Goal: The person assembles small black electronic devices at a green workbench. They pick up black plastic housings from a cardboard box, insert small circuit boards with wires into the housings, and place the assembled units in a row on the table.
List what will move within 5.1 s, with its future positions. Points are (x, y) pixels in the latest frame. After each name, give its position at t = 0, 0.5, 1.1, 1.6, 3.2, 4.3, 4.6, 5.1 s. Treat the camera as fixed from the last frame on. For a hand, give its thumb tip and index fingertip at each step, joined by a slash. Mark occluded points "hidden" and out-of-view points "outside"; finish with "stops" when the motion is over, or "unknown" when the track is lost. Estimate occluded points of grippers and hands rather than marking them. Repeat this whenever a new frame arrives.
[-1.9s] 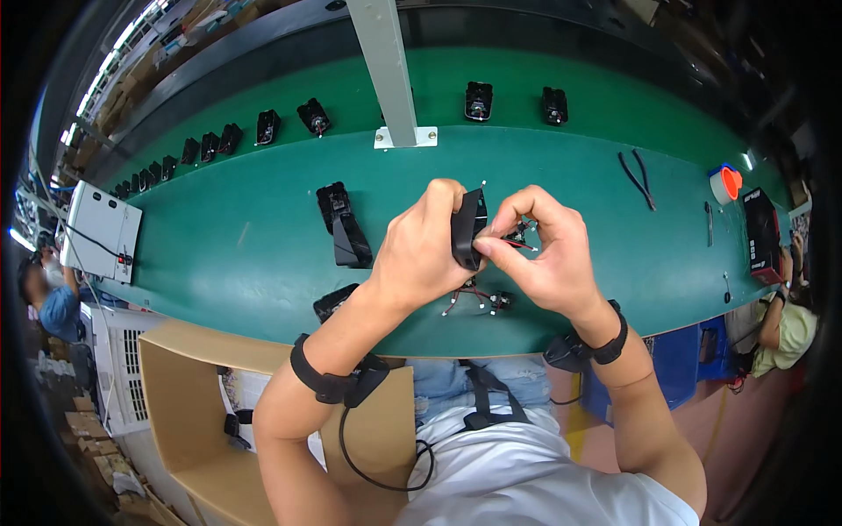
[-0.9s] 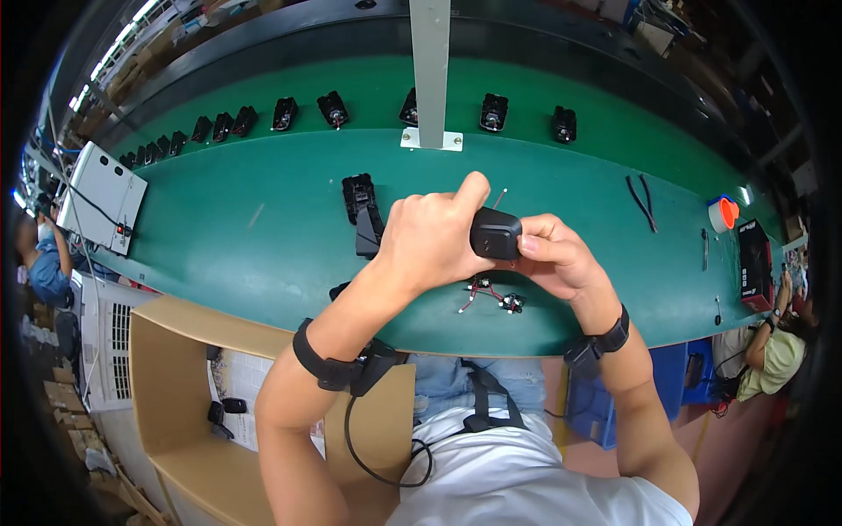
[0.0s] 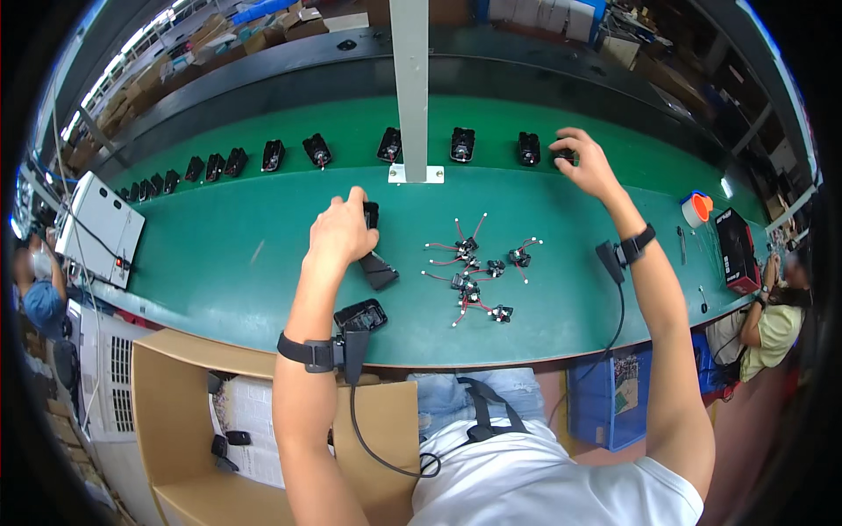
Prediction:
black plastic housing: (563, 154) (541, 153) stops
black plastic housing: (368, 214) (428, 211) (463, 235) (472, 229) (506, 227) (573, 141) (578, 156) (569, 154)
black plastic housing: (378, 271) (378, 271) (378, 271) (378, 271) (378, 271) (378, 271) (397, 261) (423, 248)
small wired circuit board: (518, 258) (517, 238) (515, 213) (487, 234) (486, 260) hidden hidden hidden
small wired circuit board: (467, 246) (467, 246) (467, 246) (467, 246) (467, 246) (467, 246) (467, 246) (495, 224)
left hand: (368, 235)/(357, 200) (441, 232)/(431, 188) (486, 255)/(469, 206) (466, 264)/(466, 200) (487, 279)/(493, 201) (418, 267)/(383, 211) (402, 289)/(395, 244) (423, 266)/(417, 227)
right hand: (558, 166)/(554, 149) (473, 245)/(477, 240) (507, 227)/(505, 204) (496, 235)/(493, 227) (495, 264)/(491, 253) (561, 180)/(566, 162) (575, 171)/(577, 158) (493, 229)/(498, 222)

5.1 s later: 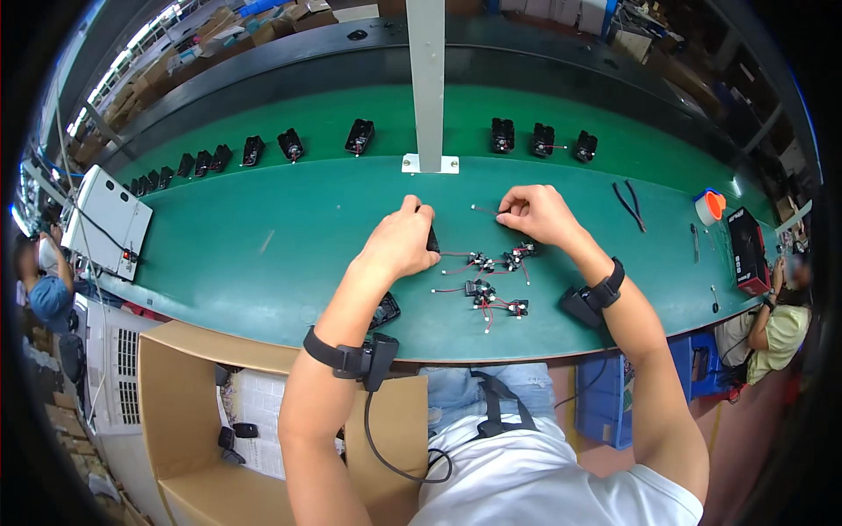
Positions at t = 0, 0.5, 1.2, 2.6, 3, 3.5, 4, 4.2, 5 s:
black plastic housing: (430, 239) (468, 212) (487, 221) (478, 208) (478, 211) (597, 137) (585, 145) (568, 142) (568, 142)
black plastic housing: (384, 310) (384, 310) (384, 310) (384, 310) (382, 313) (380, 315) (394, 269) (438, 224) (480, 215)
small wired circuit board: (525, 250) (525, 250) (525, 250) (525, 250) (525, 250) (525, 250) (525, 250) (525, 250) (534, 226)
left hand: (430, 257)/(424, 218) (482, 247)/(463, 173) (439, 171)/(503, 209) (455, 167)/(478, 198) (462, 173)/(480, 221) (400, 303)/(374, 255) (389, 285)/(379, 256) (435, 235)/(415, 206) (484, 235)/(468, 198)
right hand: (502, 220)/(507, 214) (513, 208)/(499, 199) (521, 231)/(518, 227) (499, 246)/(494, 210) (499, 248)/(484, 224) (596, 157)/(593, 147) (583, 163)/(582, 145) (540, 247)/(530, 224) (537, 227)/(537, 224)

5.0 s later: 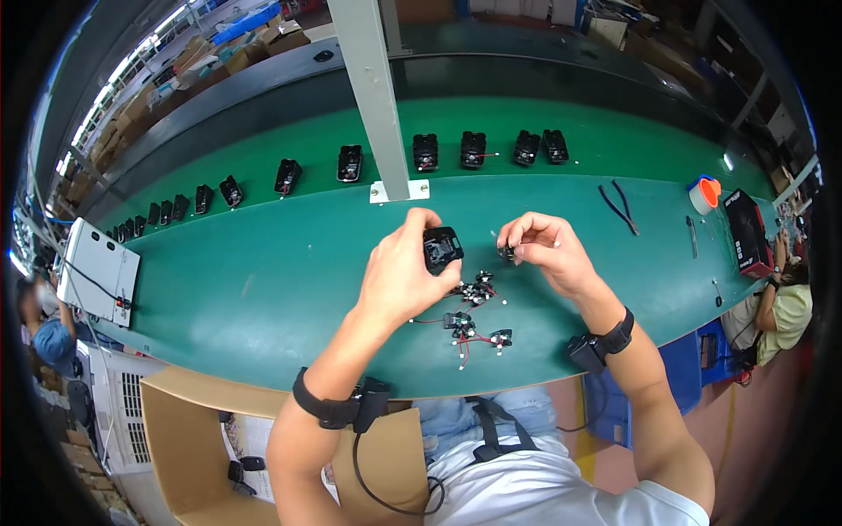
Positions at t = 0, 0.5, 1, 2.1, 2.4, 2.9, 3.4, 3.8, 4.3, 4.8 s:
black plastic housing: (442, 250) (464, 255) (470, 266) (486, 266) (496, 270) (536, 146) (592, 153) (572, 158) stops
small wired circuit board: (508, 251) (502, 250) (496, 276) hidden hidden hidden hidden hidden hidden hidden
left hand: (456, 265)/(435, 226) (477, 276)/(463, 234) (476, 276)/(480, 238) (491, 241)/(498, 249) (480, 229)/(471, 242) (459, 230)/(440, 214) (452, 236)/(442, 211) (340, 238)/(327, 222) (332, 418)/(310, 409) (379, 413)/(361, 398)
right hand: (513, 250)/(513, 247) (509, 250)/(501, 233) (510, 277)/(510, 273) (507, 304)/(498, 281) (517, 289)/(496, 283) (540, 178)/(538, 160) (601, 172)/(592, 154) (544, 245)/(536, 223) (551, 233)/(542, 224) (553, 233)/(544, 219)

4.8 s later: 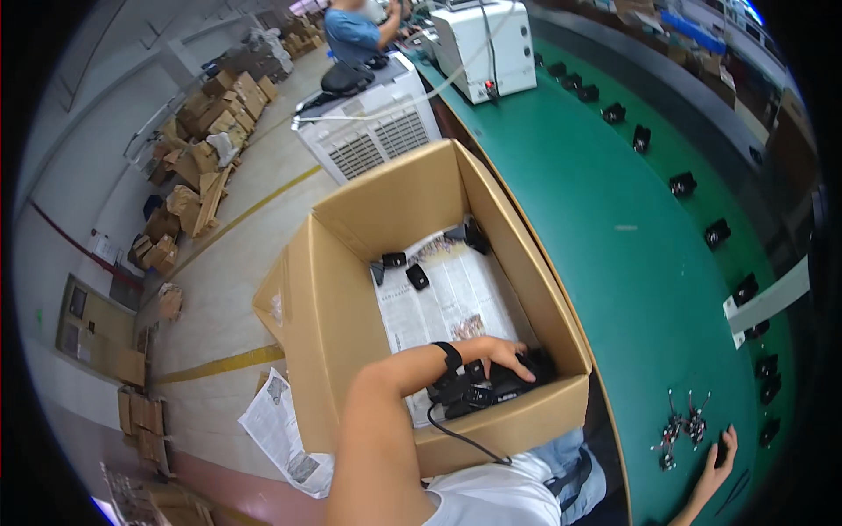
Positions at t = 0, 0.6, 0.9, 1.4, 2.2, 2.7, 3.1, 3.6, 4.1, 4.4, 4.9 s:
black plastic housing: hidden hidden hidden hidden (495, 372) (460, 273) (646, 302) (649, 304) (674, 292) (691, 318) (730, 396)
black plastic housing: hidden hidden hidden hidden hidden (493, 259) (678, 273) (686, 282) (711, 291) (704, 352) (704, 352)
black plastic housing: hidden hidden hidden hidden hidden (495, 347) (655, 354) (693, 398) stops
black plastic housing: hidden hidden hidden hidden hidden (433, 288) (622, 285) (629, 286) (636, 290) (639, 292) (646, 296)
small wired circuit board: hidden hidden hidden hidden hidden hidden (704, 430) (704, 430) (723, 424) (740, 425) (748, 427)
left hand: (532, 381)/(524, 354) (545, 367)/(536, 367) (551, 364)/(549, 371) (547, 361)/(544, 370) (515, 366)/(516, 373) (479, 278)/(481, 292) (646, 306)/(652, 272) (651, 313)/(661, 248) (669, 282)/(684, 261) (690, 314)/(698, 302) (719, 411)/(737, 394)
right hand: (716, 447)/(724, 434) (720, 437)/(727, 424) (725, 432)/(731, 420) (727, 427)/(732, 418) (713, 445)/(721, 433) (710, 452)/(717, 441) (712, 448)/(719, 438) (700, 421)/(712, 401) (716, 412)/(715, 410) (729, 411)/(729, 408) (729, 419)/(735, 414)

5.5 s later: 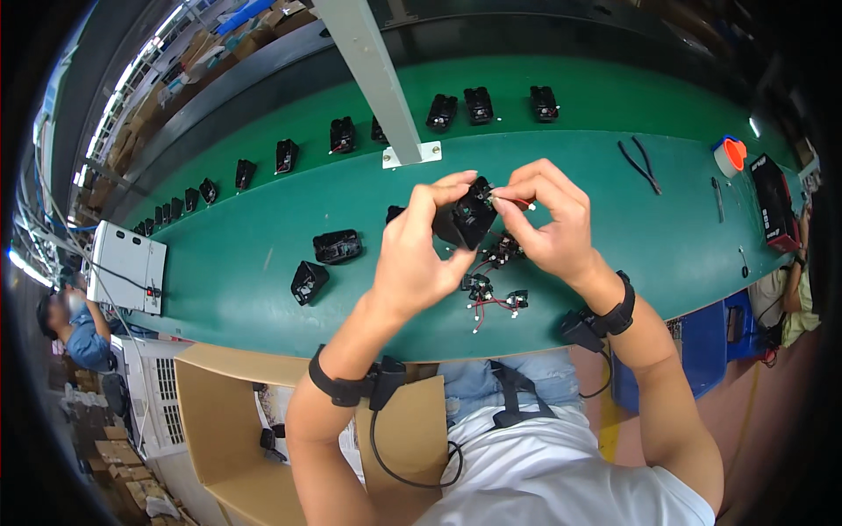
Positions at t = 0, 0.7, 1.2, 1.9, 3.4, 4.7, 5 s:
black plastic housing: (467, 214) (484, 217) (494, 218) (493, 217) (472, 221) (553, 106) (553, 106)
black plastic housing: (395, 216) (395, 216) (395, 216) (395, 216) (395, 216) (459, 219) (467, 226)
small wired circuit board: (508, 245) (508, 245) (508, 245) (508, 245) hidden (513, 244) (524, 222)
left hand: (478, 234)/(458, 192) (483, 234)/(461, 204) (483, 232)/(474, 206) (486, 233)/(484, 187) (460, 181)/(480, 211) (467, 238)/(457, 192) (470, 251)/(458, 189)
right hand: (500, 201)/(505, 195) (501, 203)/(509, 201) (499, 206)/(508, 206) (497, 209)/(504, 188) (509, 214)/(471, 207) (528, 252)/(524, 233) (537, 224)/(523, 211)

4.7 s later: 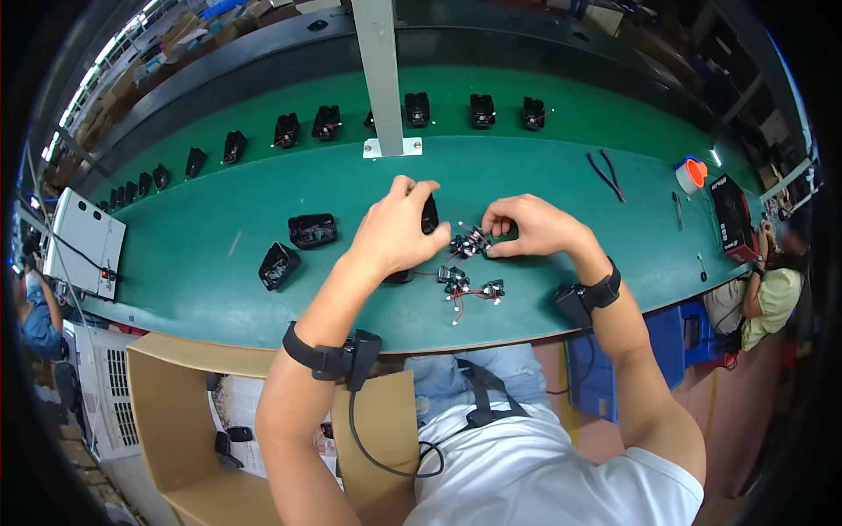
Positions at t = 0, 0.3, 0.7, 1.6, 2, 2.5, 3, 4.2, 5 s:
black plastic housing: (428, 213) (435, 221) (443, 206) (466, 240) (464, 222) (472, 222) (474, 226) (473, 221) (491, 231)
small wired circuit board: (480, 239) (490, 220) (486, 215) (482, 204) (493, 199) (481, 230) (480, 227) hidden hidden
left hand: (435, 232)/(426, 187) (435, 246)/(427, 185) (447, 234)/(440, 167) (467, 269)/(469, 196) (469, 254)/(460, 179) (484, 257)/(467, 182) (487, 257)/(464, 188) (485, 261)/(477, 176) (518, 273)/(506, 188)
right hand: (494, 249)/(490, 231) (503, 223)/(489, 210) (482, 224)/(486, 208) (490, 210)/(488, 200) (504, 206)/(503, 194) (495, 238)/(495, 229) (497, 233)/(498, 226) (495, 235)/(490, 226) (529, 259)/(496, 253)

